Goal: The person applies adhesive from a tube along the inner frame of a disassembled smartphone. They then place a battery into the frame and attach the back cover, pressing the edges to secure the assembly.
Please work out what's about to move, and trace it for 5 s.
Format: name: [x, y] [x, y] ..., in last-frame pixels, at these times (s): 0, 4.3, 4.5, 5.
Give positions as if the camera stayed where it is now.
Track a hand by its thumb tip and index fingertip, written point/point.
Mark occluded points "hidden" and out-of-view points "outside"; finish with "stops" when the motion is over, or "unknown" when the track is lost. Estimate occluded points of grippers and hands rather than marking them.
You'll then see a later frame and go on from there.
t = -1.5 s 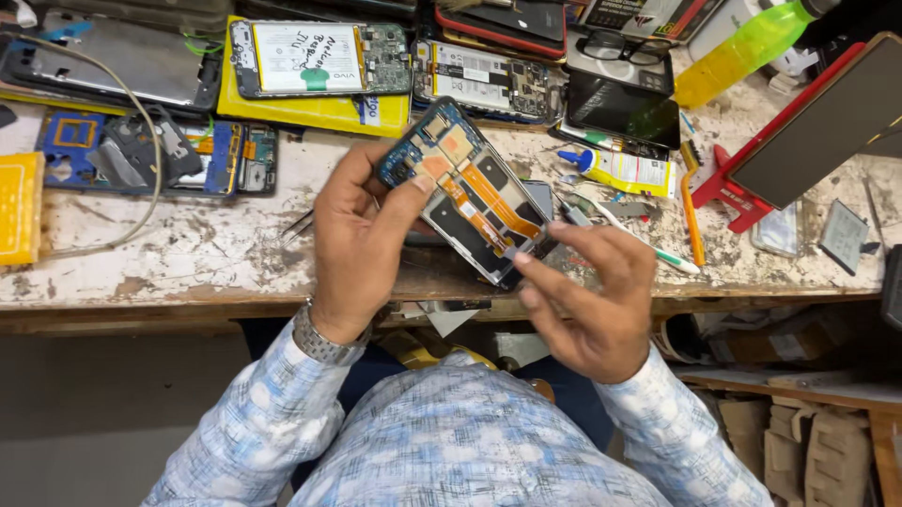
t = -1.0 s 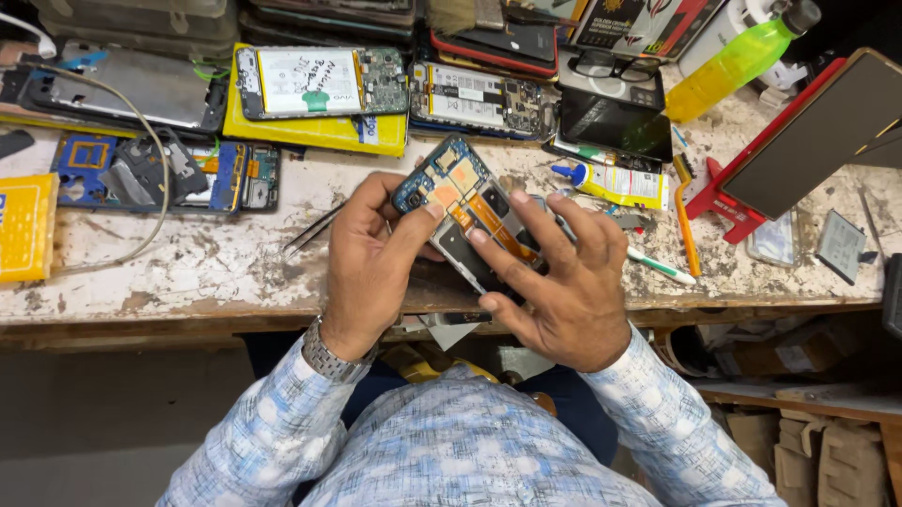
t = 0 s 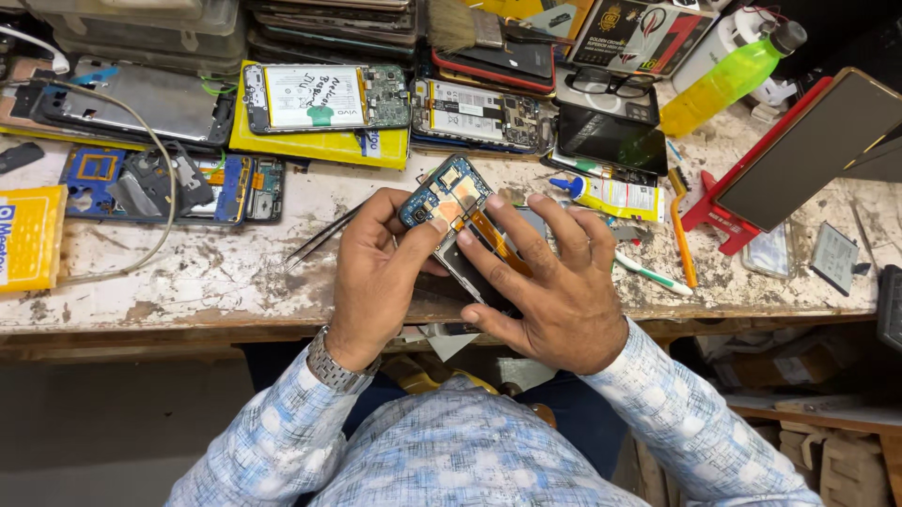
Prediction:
opened smartphone body with blue circuit board: [475, 235] [457, 234] [469, 231] [468, 237]
silver Vivo battery: [834, 258] hidden [567, 256] [479, 264]
left hand: [436, 224]/[437, 214] [412, 211]/[414, 204] [428, 212]/[429, 202] [430, 218]/[428, 208]

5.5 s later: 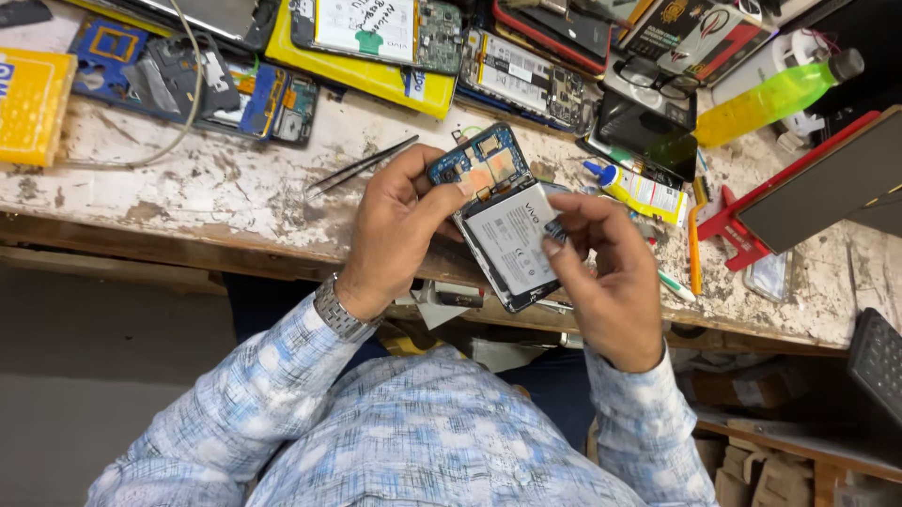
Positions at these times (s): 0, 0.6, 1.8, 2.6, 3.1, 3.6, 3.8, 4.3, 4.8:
opened smartphone body with blue circuit board: [500, 217] [498, 213] [511, 221] [530, 239] [526, 246] [514, 254] [517, 261] [407, 198] [344, 177]
silver Vivo battery: [516, 241] [514, 242] [520, 249] [524, 267] [523, 274] [513, 282] [513, 288] [413, 227] [355, 208]
thin dark blue phone rim frame: hidden hidden [452, 210] [452, 210] [452, 210] [452, 210] [452, 210] [452, 210] [474, 210]
left hand: [462, 186]/[466, 175] [465, 184]/[468, 174] [507, 230]/[501, 179] [525, 264]/[528, 221] [522, 266]/[529, 224] [510, 266]/[521, 215] [510, 270]/[520, 225] [393, 205]/[394, 153] [321, 180]/[322, 134]
right hand: [548, 246]/[558, 203] [546, 246]/[558, 209] [536, 256]/[557, 203] [569, 228]/[578, 203] [561, 227]/[573, 206] [572, 220]/[572, 200] [573, 220]/[573, 207] [717, 209]/[744, 171] [496, 288]/[517, 197]

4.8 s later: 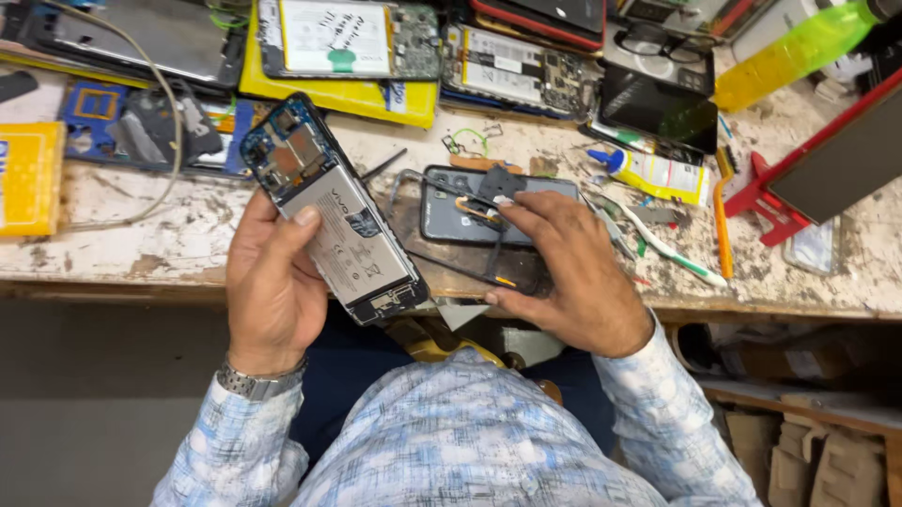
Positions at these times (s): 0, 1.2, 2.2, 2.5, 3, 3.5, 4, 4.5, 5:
opened smartphone body with blue circuit board: [334, 208] [455, 258] [472, 204] [477, 202] [481, 205] [485, 229] [465, 248] [471, 250] [472, 259]
silver Vivo battery: [348, 237] [453, 287] [488, 227] [492, 224] [490, 217] [492, 251] [466, 273] [475, 276] [475, 284]
thin dark blue phone rim frame: [465, 225] [517, 279] [537, 183] [538, 181] [530, 176] [541, 175] [571, 187] [539, 210] [516, 217]
left hand: [311, 215]/[308, 169] [452, 259]/[464, 269] [492, 230]/[508, 210] [506, 236]/[510, 214] [513, 241]/[523, 220] [498, 233]/[502, 194] [454, 218]/[427, 168] [463, 213]/[464, 200] [467, 221]/[467, 208]
right hand: [500, 299]/[509, 206] [595, 303]/[544, 226] [473, 291]/[526, 202] [466, 278]/[523, 187] [495, 250]/[527, 188] [522, 244]/[520, 184] [548, 251]/[548, 193] [521, 281]/[519, 221] [517, 282]/[509, 225]

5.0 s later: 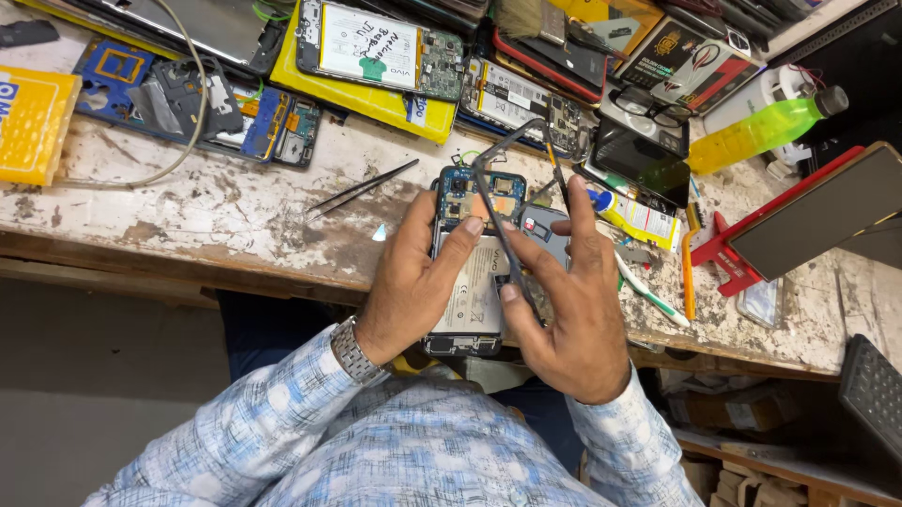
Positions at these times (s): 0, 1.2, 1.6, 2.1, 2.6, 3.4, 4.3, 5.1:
opened smartphone body with blue circuit board: [472, 261] [495, 241] [500, 238] [498, 241] [500, 252] [507, 255] stops
silver Vivo battery: [472, 286] [504, 261] [508, 256] [509, 258] [509, 268] [512, 274] stops
thin dark blue phone rim frame: [524, 225] [503, 227] [504, 222] [504, 225] [497, 233] [506, 243] [518, 246] [517, 233]
left hand: [474, 223]/[473, 211] [472, 249]/[477, 202] [472, 251]/[480, 196] [479, 248]/[486, 194] [476, 258]/[486, 201] [481, 262]/[497, 209] [488, 272]/[500, 202] [484, 265]/[500, 210]
right hand: [512, 289]/[513, 233] [494, 293]/[488, 234] [496, 296]/[482, 240] [497, 297]/[478, 239] [498, 296]/[478, 243] [497, 304]/[489, 245] stops

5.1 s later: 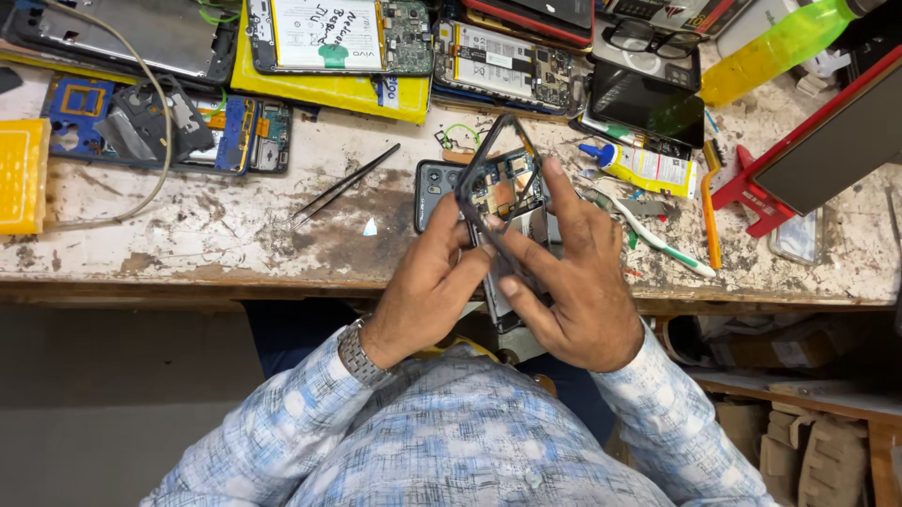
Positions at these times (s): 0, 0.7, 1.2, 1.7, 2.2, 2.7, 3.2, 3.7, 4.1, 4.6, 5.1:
opened smartphone body with blue circuit board: [512, 234] [481, 218] [436, 196] [420, 211] [410, 214] [399, 206] [399, 212] [418, 224] [429, 229] stops
silver Vivo battery: [519, 255] [498, 241] [452, 215] [431, 231] [421, 237] [409, 230] [408, 236] [425, 248] [429, 254] stops
thin dark blue phone rim frame: [516, 211] [482, 218] [435, 195] [420, 208] [384, 217] [365, 214] [370, 221] [401, 235] [426, 247] stops
black motherboard cover plate: hidden hidden [495, 193] [495, 193] [495, 193] [492, 194] [497, 196] [506, 139] [425, 168] stops
left hand: [485, 249]/[494, 190] [461, 231]/[458, 186] [391, 193]/[396, 148] [393, 194]/[395, 160] [390, 201]/[381, 158] [366, 203]/[365, 145] [376, 211]/[364, 145] [413, 233]/[392, 144] [452, 246]/[407, 141] [461, 253]/[411, 142] [464, 256]/[412, 145]
right hand: [506, 284]/[494, 228] [466, 282]/[519, 196] [507, 290]/[529, 216] [495, 293]/[490, 250] [488, 302]/[474, 257] [495, 223]/[508, 148] [510, 195]/[511, 157] [545, 140]/[552, 111] [476, 151]/[471, 130] [468, 152]/[484, 144] [464, 156]/[486, 146]

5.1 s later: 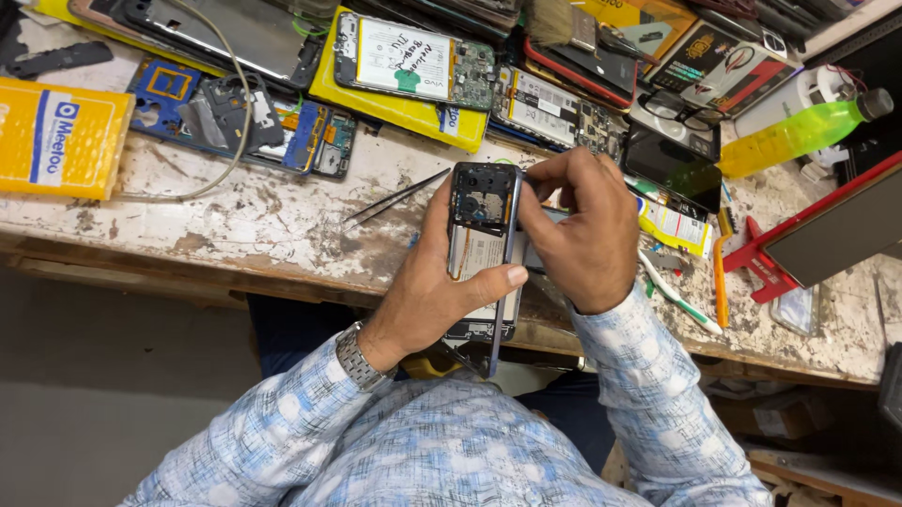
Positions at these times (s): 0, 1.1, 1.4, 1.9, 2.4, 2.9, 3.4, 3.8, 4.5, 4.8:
left hand: [516, 277]/[475, 171] [521, 284]/[461, 169] [520, 283]/[461, 169] [520, 282]/[469, 173] [520, 285]/[462, 170] [525, 282]/[466, 167] [524, 289]/[470, 170] [526, 292]/[468, 172] [523, 288]/[474, 171] [492, 254]/[479, 179]
right hand: [521, 187]/[542, 182] [478, 232]/[480, 186] [476, 222]/[480, 184] [479, 224]/[493, 178] [479, 234]/[490, 178] [484, 240]/[494, 176] [491, 237]/[499, 181] [490, 238]/[492, 180] [487, 234]/[486, 181] [497, 219]/[489, 177]

